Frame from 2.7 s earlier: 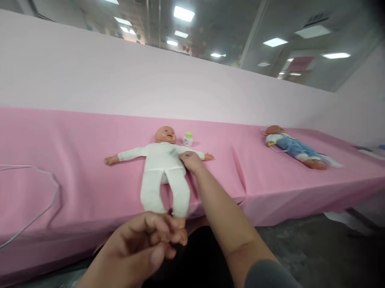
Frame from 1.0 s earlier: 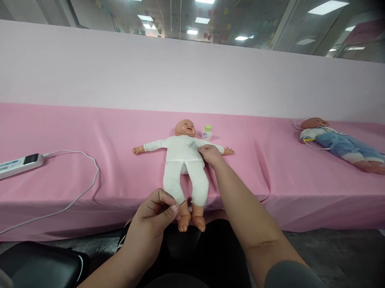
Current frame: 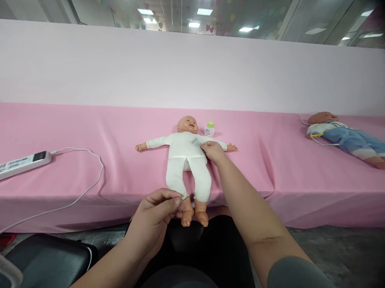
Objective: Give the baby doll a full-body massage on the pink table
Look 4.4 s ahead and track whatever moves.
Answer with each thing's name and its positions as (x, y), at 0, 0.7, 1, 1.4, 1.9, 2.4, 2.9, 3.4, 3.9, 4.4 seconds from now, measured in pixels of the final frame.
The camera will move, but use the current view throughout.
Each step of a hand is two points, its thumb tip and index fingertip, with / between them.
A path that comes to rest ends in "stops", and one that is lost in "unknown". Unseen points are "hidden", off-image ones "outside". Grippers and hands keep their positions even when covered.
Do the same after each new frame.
left hand: (182, 200)/(180, 200) (171, 250)/(167, 250) (140, 262)/(148, 257) (136, 252)/(144, 246) (136, 242)/(144, 237) (138, 239)/(143, 233) (141, 214)/(138, 223) (167, 114)/(170, 121) (178, 112)/(181, 117) (182, 121)/(179, 119)
right hand: (200, 146)/(206, 149) (200, 146)/(205, 150) (200, 146)/(205, 150) (199, 146)/(203, 149) (199, 147)/(201, 149) (198, 147)/(203, 150) (201, 142)/(204, 149) (200, 125)/(200, 122) unknown

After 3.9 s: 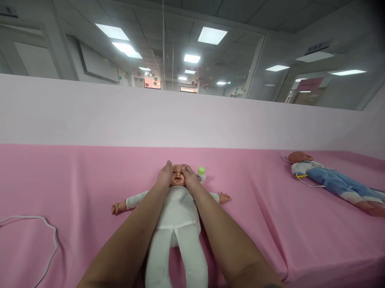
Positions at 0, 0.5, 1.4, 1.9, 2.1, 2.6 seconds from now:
left hand: (171, 160)/(174, 162) (175, 169)/(172, 165) (173, 169)/(174, 166) (178, 172)/(174, 166) (178, 171)/(175, 167) (173, 170)/(173, 167)

